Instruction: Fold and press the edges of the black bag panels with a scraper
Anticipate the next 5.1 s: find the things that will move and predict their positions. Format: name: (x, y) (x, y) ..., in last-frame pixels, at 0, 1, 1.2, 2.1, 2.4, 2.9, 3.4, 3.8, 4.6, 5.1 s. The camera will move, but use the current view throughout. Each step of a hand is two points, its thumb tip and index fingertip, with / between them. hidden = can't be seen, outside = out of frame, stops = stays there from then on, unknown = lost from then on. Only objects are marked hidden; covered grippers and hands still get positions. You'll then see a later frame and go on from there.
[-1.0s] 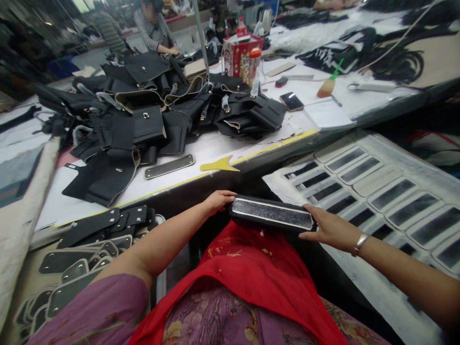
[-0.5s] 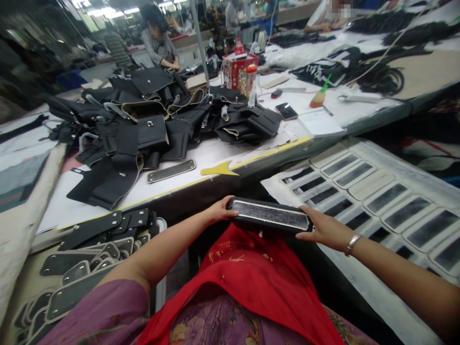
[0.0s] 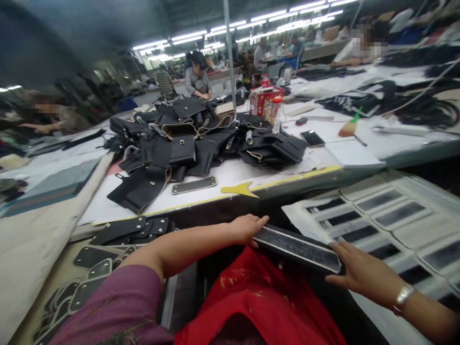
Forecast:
black leather bag: (296, 259) (289, 252) (295, 256) (282, 249) (285, 249) (316, 254) (316, 254) (295, 249) stops
black oblong base panel with studs: (194, 185) (194, 185) (194, 185) (192, 185) (201, 200) (254, 233) (283, 240) (293, 235) (295, 238) (298, 237)
left hand: (257, 246)/(267, 216) (255, 248)/(271, 221) (254, 246)/(271, 219) (201, 199)/(196, 187) (197, 208)/(199, 204) (251, 249)/(250, 238) (259, 236)/(257, 235) (262, 230)/(254, 234) (262, 228)/(253, 233) (259, 224)/(250, 230)
right hand: (327, 269)/(326, 244) (327, 273)/(325, 249) (329, 269)/(325, 244) (276, 254)/(279, 231) (295, 259)/(293, 242) (296, 258)/(289, 264) (340, 261)/(334, 268) (340, 259)/(346, 271) (341, 255)/(346, 269) (337, 253)/(346, 271)

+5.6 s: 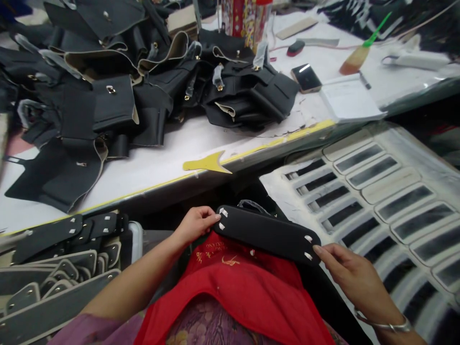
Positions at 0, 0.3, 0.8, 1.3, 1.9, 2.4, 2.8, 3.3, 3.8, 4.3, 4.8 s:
black leather bag: (262, 251) (262, 252) (262, 255) (267, 244) (271, 247) (264, 241) (265, 255) (270, 245) (267, 245) (267, 244) (269, 236)
left hand: (221, 215)/(215, 222) (222, 216)/(215, 223) (225, 220)/(223, 208) (308, 270)/(316, 235) (315, 272)/(318, 240) (319, 274)/(319, 238) (221, 212)/(215, 215) (219, 217)/(212, 223) stops

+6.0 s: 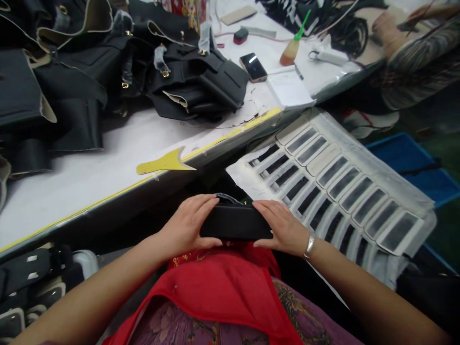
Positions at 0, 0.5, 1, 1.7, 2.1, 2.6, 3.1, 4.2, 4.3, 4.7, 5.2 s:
black leather bag: (234, 232) (236, 233) (237, 234) (237, 238) (248, 233) (230, 227) (228, 230) (225, 227) (225, 226) (240, 239) (226, 240)
black oblong base panel with studs: (234, 221) (236, 223) (238, 223) (236, 224) (241, 221) (233, 222) (232, 224) (230, 222) (230, 221) (240, 226) (226, 227)
left hand: (216, 238)/(217, 201) (225, 241)/(226, 208) (229, 232)/(225, 209) (204, 220)/(201, 204) (251, 241)/(250, 205) (271, 241)/(272, 215) (273, 243)/(271, 215) (282, 235)/(270, 213) (283, 236)/(269, 214) (234, 212)/(221, 208) (214, 192)/(221, 197)
right hand: (255, 245)/(252, 205) (251, 242)/(250, 207) (253, 224)/(251, 209) (280, 225)/(274, 212) (279, 225)/(276, 212) (290, 229)/(289, 231) (286, 228)/(286, 234) (282, 222)/(288, 230) (281, 222)/(287, 227) (265, 204)/(266, 202) (243, 202)/(249, 209)

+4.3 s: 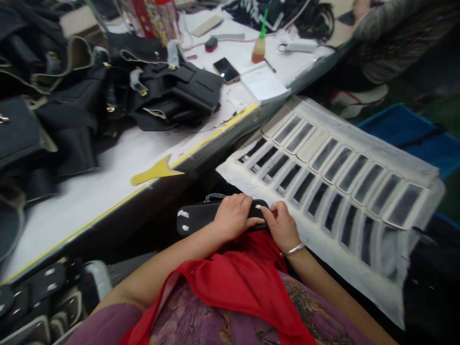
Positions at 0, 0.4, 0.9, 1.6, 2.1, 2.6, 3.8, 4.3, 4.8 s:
black leather bag: (213, 220) (227, 229) (215, 232) (218, 232) (231, 236) (228, 233) (244, 221) (161, 219) (54, 295)
black oblong base panel with studs: (217, 215) (225, 218) (214, 221) (218, 220) (230, 220) (224, 217) (231, 210) (151, 162) (39, 339)
slotted wooden form: hidden hidden hidden hidden hidden hidden hidden (236, 215) (221, 231)
left hand: (265, 221)/(253, 203) (218, 206)/(208, 204) (194, 189)/(205, 194) (200, 202)/(199, 204) (223, 229)/(210, 209) (250, 230)/(241, 204) (231, 231)/(231, 181) (141, 208)/(124, 175) outside/(16, 283)
right hand: (264, 209)/(272, 213) (243, 194)/(247, 192) (225, 196)/(236, 202) (200, 200)/(209, 201) (255, 221)/(259, 209) (264, 207)/(248, 214) (234, 210)/(228, 202) (251, 239)/(251, 238) outside/(74, 297)

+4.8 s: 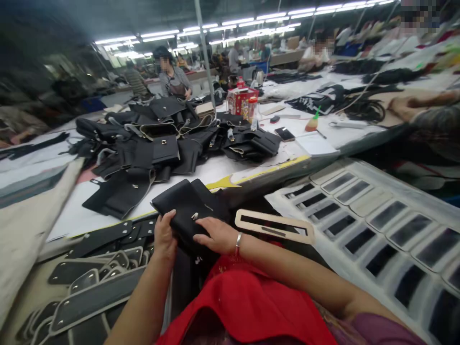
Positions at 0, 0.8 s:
black leather bag: (190, 216) (230, 258)
black oblong base panel with studs: (180, 233) (230, 254)
left hand: (174, 209)/(173, 206) (226, 242)/(224, 230)
right hand: (196, 237)/(196, 221) (236, 236)/(231, 244)

